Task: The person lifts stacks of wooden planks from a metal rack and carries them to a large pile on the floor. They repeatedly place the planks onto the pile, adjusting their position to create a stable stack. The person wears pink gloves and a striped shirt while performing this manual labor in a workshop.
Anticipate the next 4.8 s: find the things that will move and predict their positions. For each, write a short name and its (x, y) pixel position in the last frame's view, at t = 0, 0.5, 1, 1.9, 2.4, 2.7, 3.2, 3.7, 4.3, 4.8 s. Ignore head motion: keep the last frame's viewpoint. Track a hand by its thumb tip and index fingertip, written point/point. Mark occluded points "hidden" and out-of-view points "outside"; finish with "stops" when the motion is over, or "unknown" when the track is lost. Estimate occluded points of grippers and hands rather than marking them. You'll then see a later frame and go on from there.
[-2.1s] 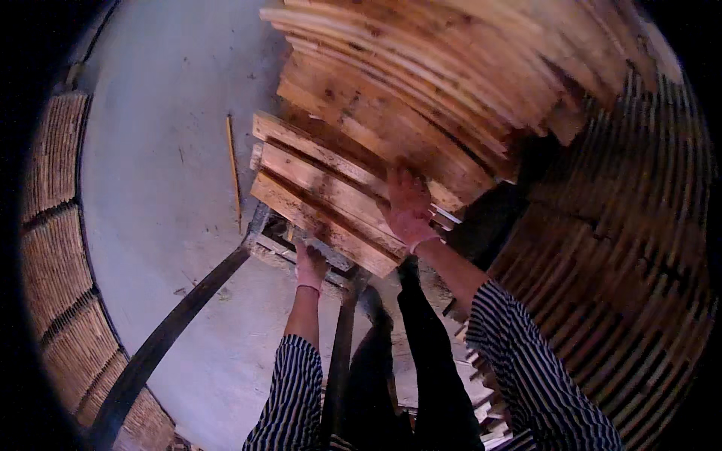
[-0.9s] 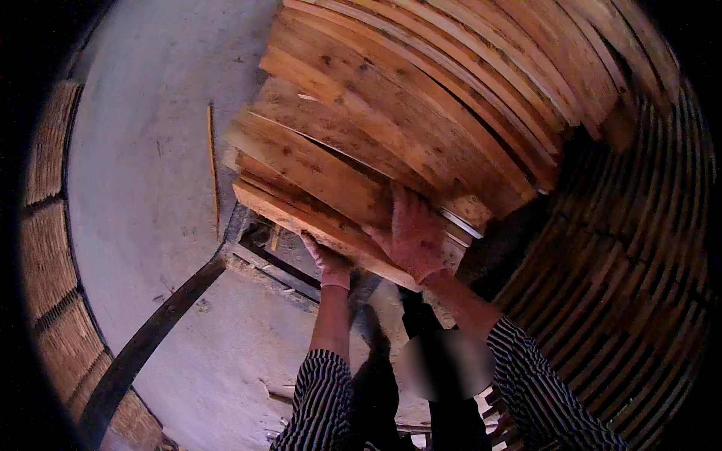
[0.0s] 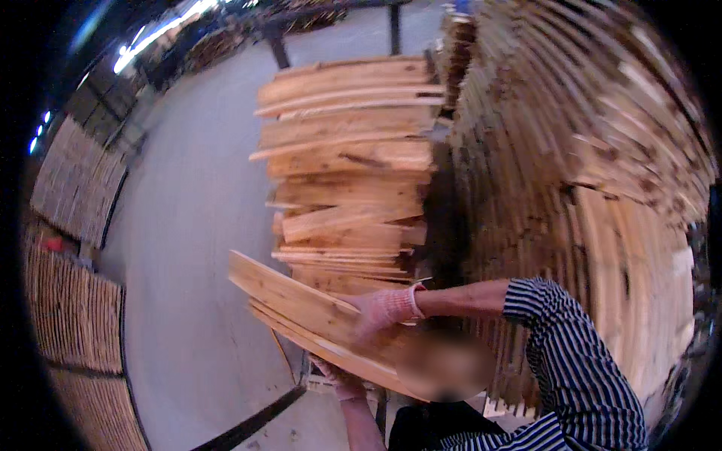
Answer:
bundle of wooden planks: (333, 327) (335, 146) (493, 126) (532, 224) (547, 233) (551, 233) (550, 231) (563, 236) (593, 236) (598, 239)
left hand: (309, 361)/(322, 336) (328, 186)/(289, 158) (448, 132)/(448, 113) (529, 188)/(545, 190) (554, 196)/(551, 196) (557, 197)/(555, 198) (552, 196)/(554, 200) (566, 199)/(565, 201) (609, 205)/(598, 206) (619, 245)/(613, 222)
right hand: (354, 341)/(333, 312) (390, 221)/(397, 131) (513, 195)/(528, 153) (622, 220)/(629, 212) (587, 227)/(591, 216) (621, 231)/(629, 222) (600, 227)/(599, 225) (616, 222)/(618, 212) (626, 225)/(627, 218) (636, 235)/(638, 219)

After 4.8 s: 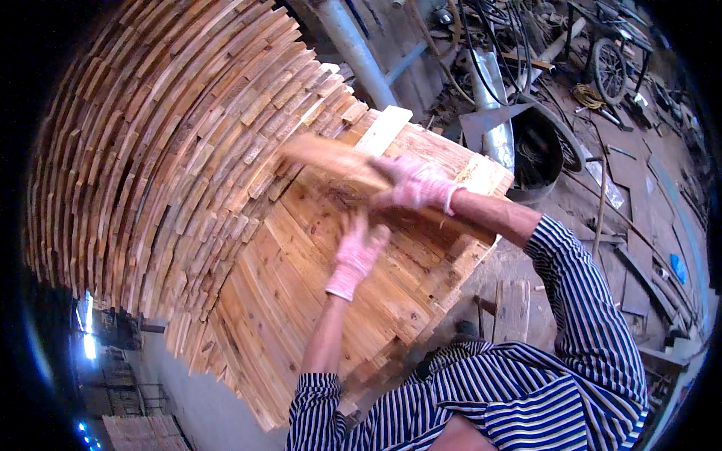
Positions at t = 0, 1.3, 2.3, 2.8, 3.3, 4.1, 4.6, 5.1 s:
bundle of wooden planks: (378, 242) (314, 304) (314, 304) (314, 304) (314, 304) (314, 304) (314, 304) hidden
small bundle of wooden planks: hidden (274, 412) (319, 396) (298, 426) (237, 419) (208, 415) (308, 321) (357, 262)
left hand: (385, 234)/(367, 209) (253, 427)/(264, 424) (307, 405)/(312, 395) (291, 435)/(299, 425) (228, 434)/(232, 420) (183, 418)/(191, 401) (254, 311)/(288, 277) (301, 245)/(329, 221)
right hand: (378, 203)/(379, 166) (230, 356)/(206, 351) (335, 366)/(338, 362) (293, 435)/(302, 418) (235, 426)/(235, 407) (273, 419)/(265, 375) (293, 343)/(304, 288) (433, 139)/(435, 119)

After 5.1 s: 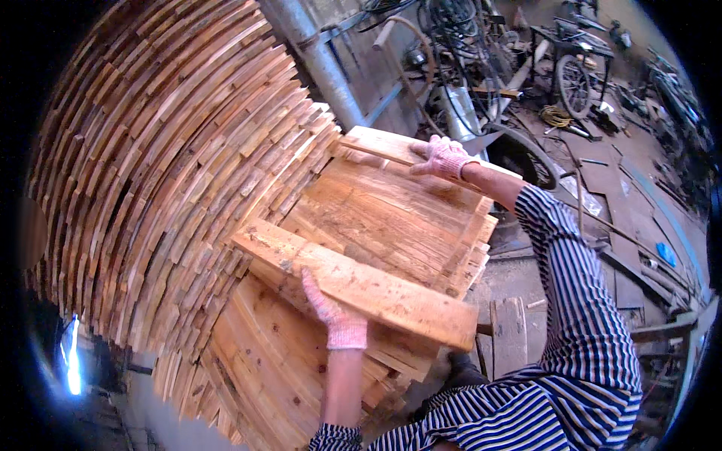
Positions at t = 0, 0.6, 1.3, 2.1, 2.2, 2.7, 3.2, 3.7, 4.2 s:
small bundle of wooden planks: (355, 288) (233, 327) (222, 315) (236, 321) (236, 317) (224, 328) stops
single wooden plank: (429, 158) (425, 180) (325, 242) (313, 224) (320, 211) (321, 202) (305, 230) stops
left hand: (300, 273)/(324, 251) (222, 322)/(238, 326) (236, 331)/(217, 312) (256, 324)/(231, 298) (252, 320)/(223, 295) outside outside (212, 428)/(216, 425) (168, 378)/(176, 370)
right hand: (416, 168)/(415, 151) (392, 181)/(385, 157) (321, 252)/(305, 244) (338, 199)/(313, 203) (346, 189)/(321, 193) (336, 184)/(316, 177) (223, 417)/(211, 406) (184, 342)/(193, 322) (163, 331)/(167, 314)

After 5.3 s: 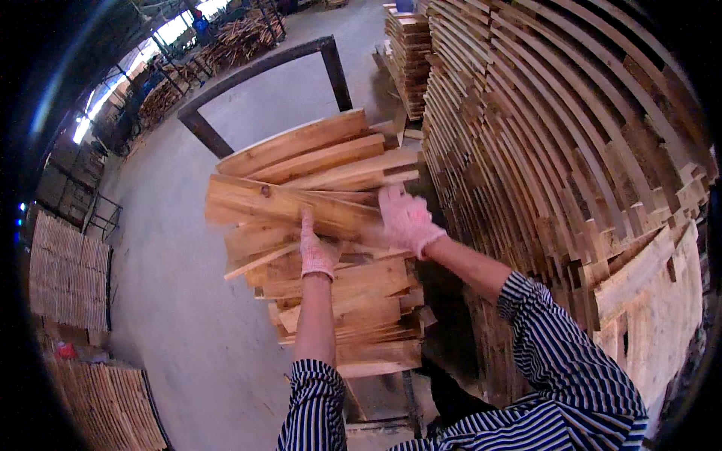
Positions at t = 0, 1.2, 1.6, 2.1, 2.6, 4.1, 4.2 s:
bundle of narrow wooden planks: (310, 209) (316, 265) (345, 306) (397, 374) outside (707, 272) (707, 272)
left hand: (305, 207)/(322, 206) (325, 290)/(322, 274) (311, 335)/(336, 308) (374, 418)/(384, 374) outside/(458, 429) unknown
right hand: (364, 231)/(388, 203) (365, 310)/(370, 252) (385, 361)/(380, 310) (455, 448)/(458, 367) unknown

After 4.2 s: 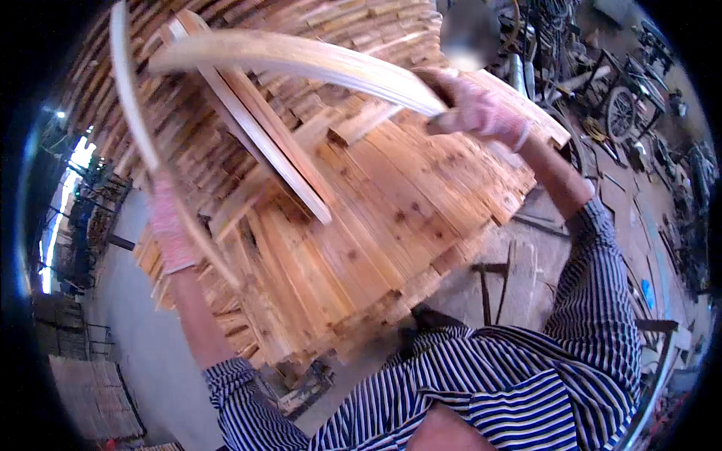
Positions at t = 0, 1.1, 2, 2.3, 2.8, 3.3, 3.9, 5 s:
bundle of narrow wooden planks: (254, 124) (254, 124) (242, 114) (206, 112) (385, 164) (333, 205) (264, 271) (264, 271)
left hand: (178, 165)/(172, 158) (354, 277)/(321, 233) (219, 140)/(235, 130) (202, 111)/(216, 101) (253, 231)/(255, 229) (255, 252)/(242, 244) (237, 260)/(231, 252) (250, 240)/(260, 237)
right hand: (430, 134)/(410, 92) (528, 166)/(497, 138) (256, 152)/(275, 94) (242, 153)/(246, 52) (388, 170)/(386, 124) (343, 225)/(330, 176) (266, 197)/(278, 167) (326, 210)/(333, 185)

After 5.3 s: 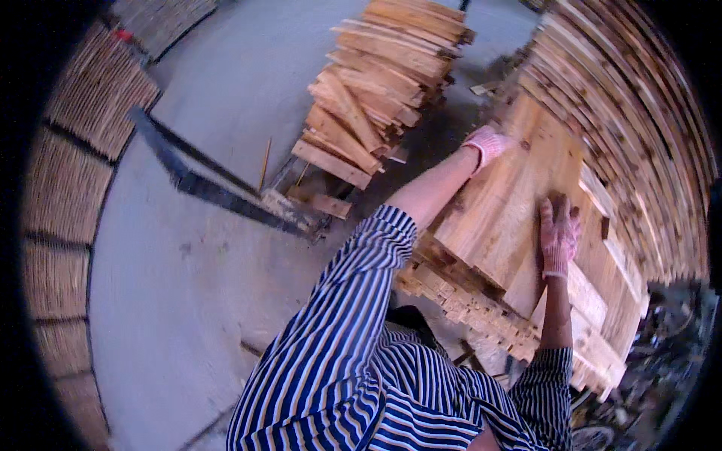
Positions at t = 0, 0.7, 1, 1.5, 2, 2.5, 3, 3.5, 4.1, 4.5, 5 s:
metal cart loaded with planks: (372, 96) (372, 96) (372, 96) (301, 71) (283, 63) (303, 60) (352, 124) stops
brown wooden plank: (319, 202) (319, 202) (319, 202) (319, 202) (319, 202) (319, 202) (319, 202) (319, 202) (280, 208) (294, 169) (292, 165)
pale flat wooden plank: (332, 163) (332, 163) (332, 163) (332, 163) (332, 163) (332, 163) (332, 163) (332, 163) (286, 162) (294, 154) (295, 158)
light wooden plank: (350, 110) (350, 110) (350, 110) (350, 110) (350, 110) (350, 110) (350, 110) (350, 110) (350, 110) (350, 110) (306, 116)
left hand: (508, 136)/(491, 136) (208, 233)/(205, 238) (178, 178)/(169, 171) (152, 135)/(138, 137) (147, 126)/(148, 122) (158, 117)/(156, 114) (264, 209)/(263, 214) (289, 195)/(278, 203) (286, 193)/(281, 201) (291, 150)/(300, 154) (298, 158)/(302, 159)
right hand: (541, 202)/(561, 195) (490, 190)/(529, 153) (323, 220)/(333, 203) (247, 214)/(251, 213) (225, 222)/(226, 215) (233, 200)/(232, 193) (282, 170)/(280, 168) (329, 205)/(339, 209) (294, 173)/(298, 158) (301, 145)/(307, 129) (314, 137)/(322, 114)

